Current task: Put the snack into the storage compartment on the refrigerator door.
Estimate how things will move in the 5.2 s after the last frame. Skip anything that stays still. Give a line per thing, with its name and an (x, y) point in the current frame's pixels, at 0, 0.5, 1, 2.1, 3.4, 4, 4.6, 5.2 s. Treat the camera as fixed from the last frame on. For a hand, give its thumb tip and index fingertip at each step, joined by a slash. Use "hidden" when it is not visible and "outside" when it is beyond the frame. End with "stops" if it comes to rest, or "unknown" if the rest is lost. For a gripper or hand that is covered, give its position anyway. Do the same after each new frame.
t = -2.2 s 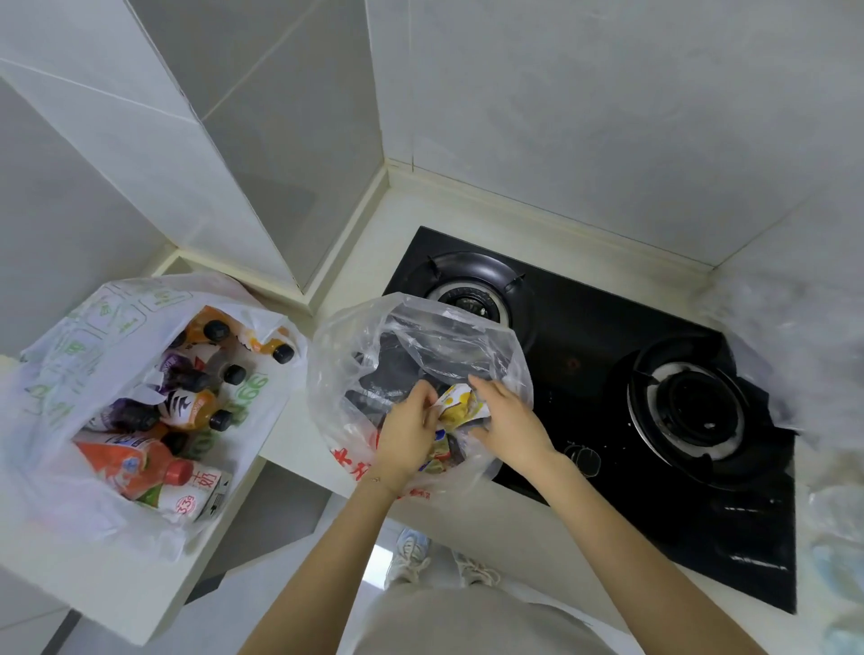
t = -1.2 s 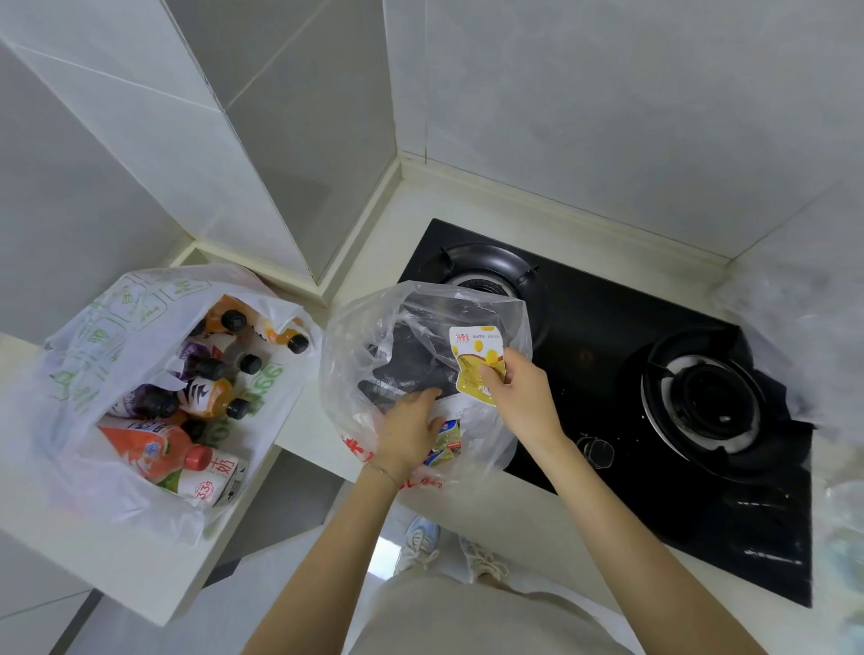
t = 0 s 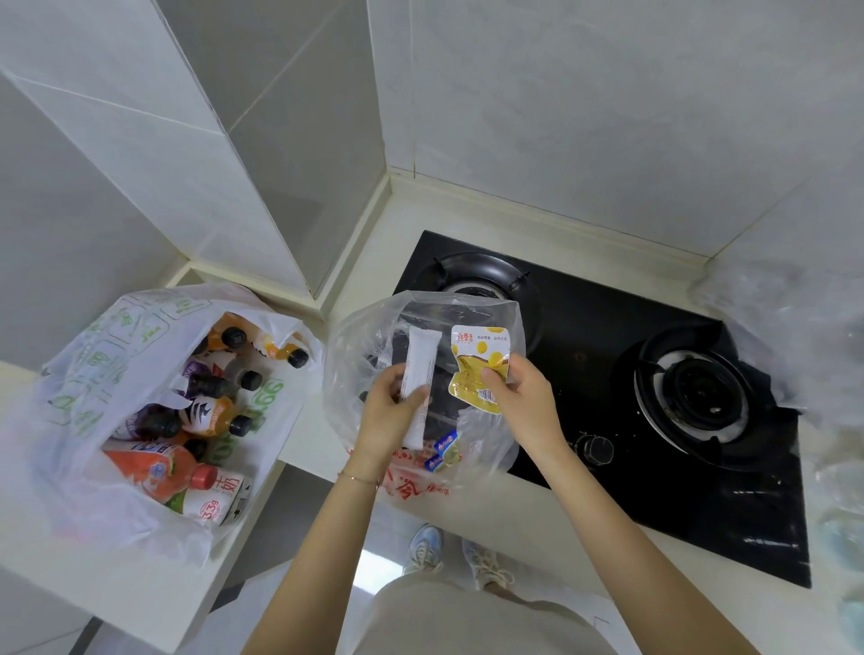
yellow and white snack pouch: (479, 366) (468, 394) (494, 507) hidden hidden hidden hidden hidden
long white snack packet: (420, 385) (410, 413) (445, 595) hidden hidden hidden hidden hidden
left hand: (426, 386)/(419, 372) (413, 407)/(409, 402) (449, 594)/(439, 591) unknown
right hand: (484, 369)/(484, 358) (474, 405)/(470, 393) (510, 519)/(508, 523) unknown

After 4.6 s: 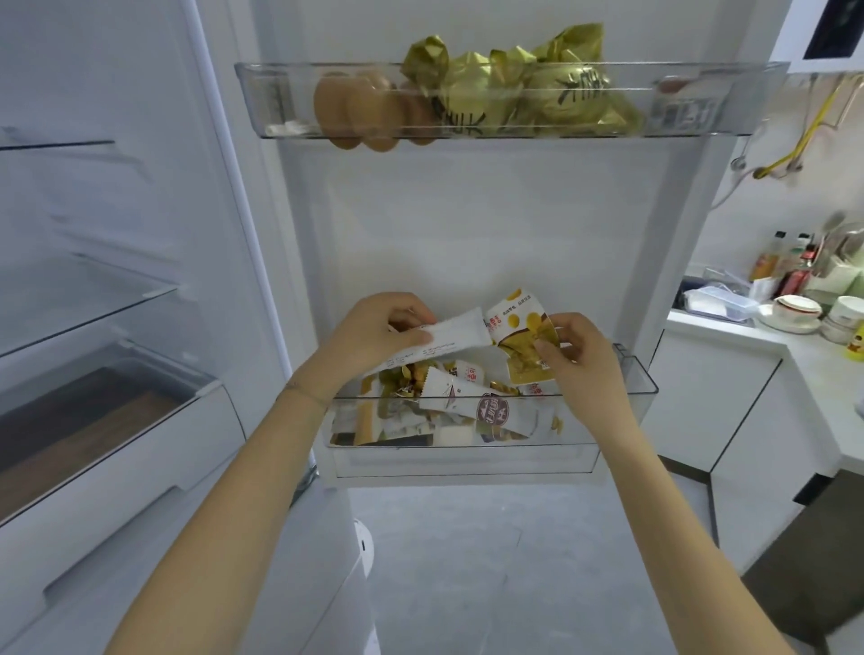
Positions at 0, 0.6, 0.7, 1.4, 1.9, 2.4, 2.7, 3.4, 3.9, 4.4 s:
yellow and white snack pouch: (522, 335) (520, 342) (518, 353) (522, 386) (522, 386) hidden hidden hidden hidden hidden
long white snack packet: (429, 342) (441, 362) (454, 367) (454, 367) (454, 367) hidden hidden hidden hidden hidden
left hand: (429, 333)/(436, 325) (427, 348)/(436, 337) (423, 338)/(431, 324) (490, 371)/(477, 343) (767, 367)/(737, 316) outside outside outside outside outside
right hand: (542, 338)/(538, 322) (543, 338)/(535, 320) (535, 344)/(528, 326) (546, 347)/(550, 319) (798, 395)/(836, 331) outside outside outside outside outside

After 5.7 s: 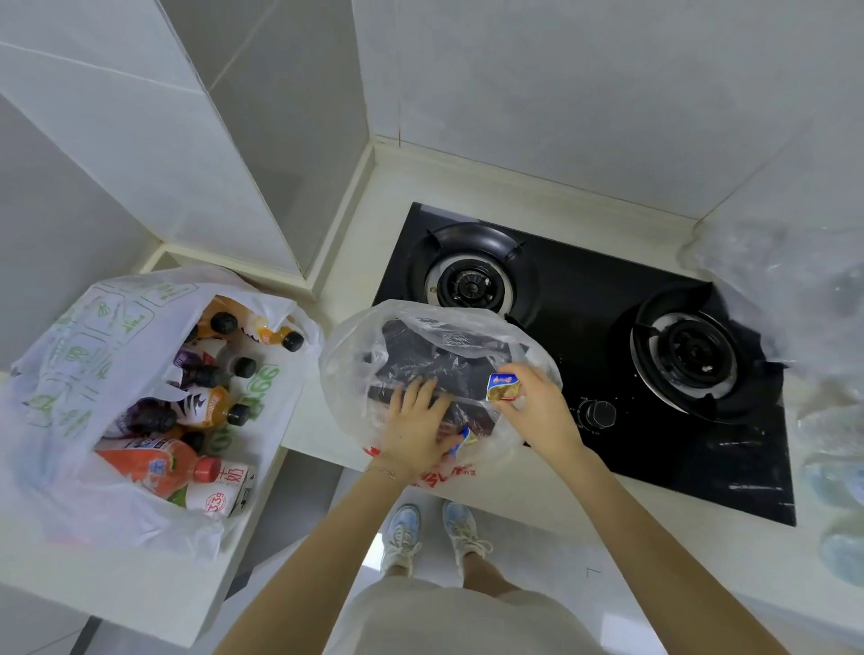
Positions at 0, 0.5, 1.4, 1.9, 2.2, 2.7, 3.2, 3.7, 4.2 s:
small blue and gold butter cup: (504, 386) (505, 390) (473, 365) (445, 402) (452, 569) outside hidden hidden hidden
small blue and gold butter cup: (463, 438) (466, 448) (411, 377) (372, 446) outside outside hidden hidden hidden
left hand: (457, 439)/(448, 397) (461, 458)/(470, 435) (414, 369)/(408, 358) (373, 438)/(355, 440) outside outside unknown
right hand: (493, 398)/(497, 372) (498, 400)/(505, 373) (454, 382)/(466, 353) (435, 441)/(429, 398) (452, 606)/(436, 585) outside unknown

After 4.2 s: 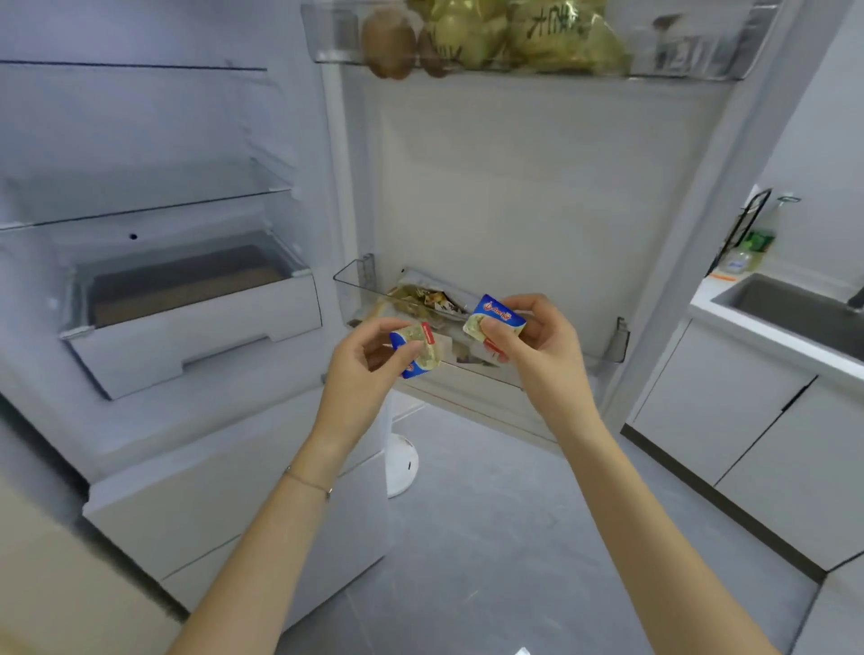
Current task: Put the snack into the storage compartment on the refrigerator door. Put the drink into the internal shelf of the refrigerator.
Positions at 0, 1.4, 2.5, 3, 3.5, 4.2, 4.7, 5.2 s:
small blue and gold butter cup: (494, 321) (476, 300) hidden hidden hidden hidden hidden hidden
small blue and gold butter cup: (414, 350) (417, 283) hidden hidden hidden hidden hidden hidden
left hand: (417, 341)/(416, 325) (440, 269)/(444, 254) outside outside outside outside outside outside
right hand: (487, 319)/(497, 307) (486, 299)/(500, 276) outside outside outside outside outside outside

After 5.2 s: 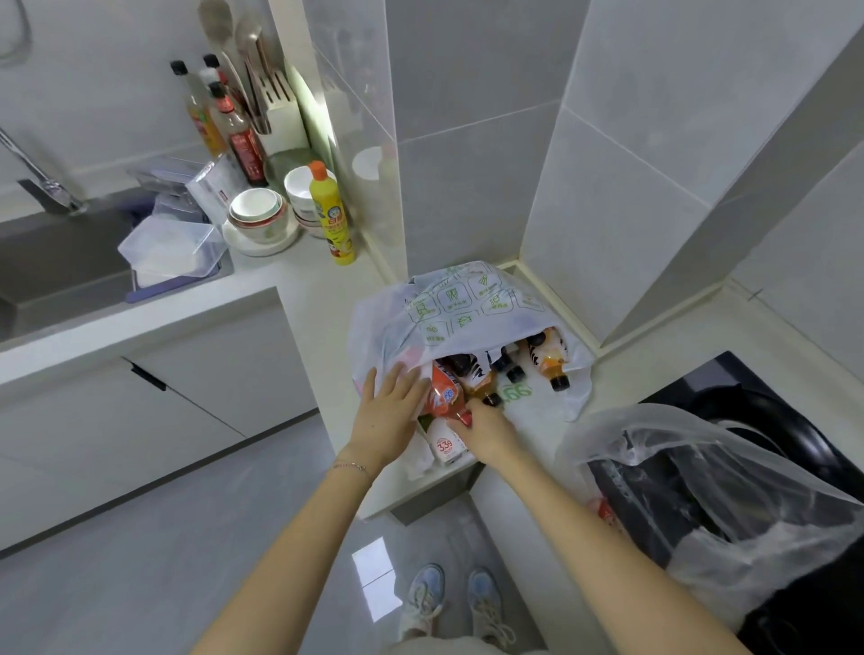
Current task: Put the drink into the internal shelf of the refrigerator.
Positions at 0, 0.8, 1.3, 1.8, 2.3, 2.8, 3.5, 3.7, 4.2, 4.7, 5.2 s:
red-capped watermelon drink bottle: (447, 393) (449, 376) (424, 380) (400, 399) (412, 395) (438, 409) (436, 408) (436, 408) (441, 410) (419, 527) outside
white and green milk carton: (444, 439) (454, 423) (447, 429) (444, 432) (472, 415) (488, 417) (485, 429) (487, 424) (507, 418) (490, 474) outside
left hand: (400, 441)/(418, 395) (451, 395)/(444, 346) (443, 403)/(427, 356) (425, 422)/(400, 371) (435, 404)/(409, 363) (461, 428)/(442, 385) (459, 429)/(437, 386) (460, 429)/(436, 388) (465, 434)/(436, 394) (469, 544)/(396, 498) outside
right hand: (448, 419)/(459, 418) (456, 425)/(474, 395) (427, 436)/(444, 414) (428, 460)/(456, 418) (462, 430)/(480, 407) (484, 437)/(499, 419) (477, 436)/(482, 419) (482, 430)/(498, 408) (500, 425)/(525, 404) (497, 507)/(515, 462) outside

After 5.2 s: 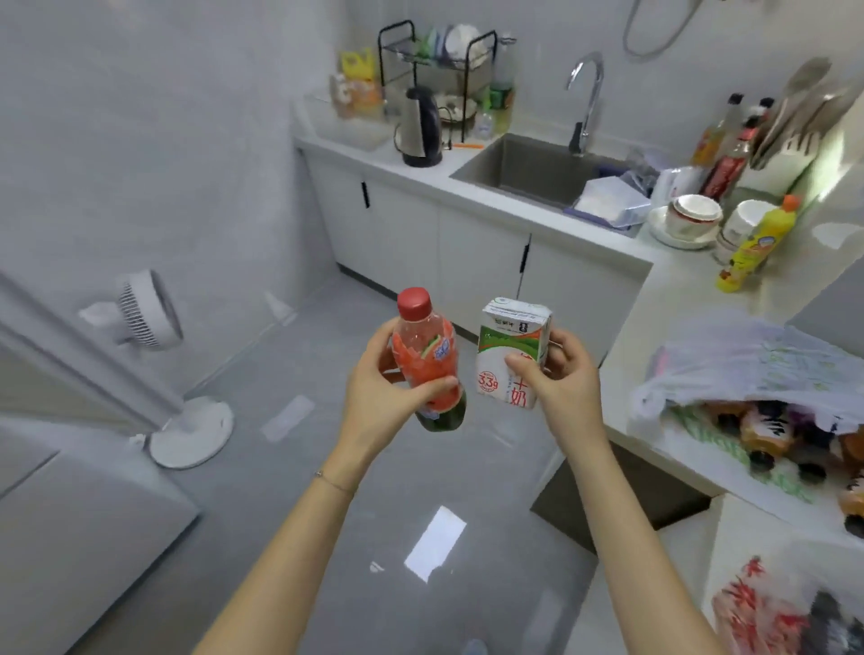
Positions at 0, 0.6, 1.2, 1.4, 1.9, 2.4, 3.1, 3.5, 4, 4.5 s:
red-capped watermelon drink bottle: (428, 361) outside outside outside outside outside outside outside outside outside
white and green milk carton: (512, 352) outside outside outside outside outside outside outside outside outside
left hand: (455, 382)/(419, 320) outside outside outside unknown
right hand: (509, 357)/(529, 333) outside outside outside outside outside outside outside outside outside

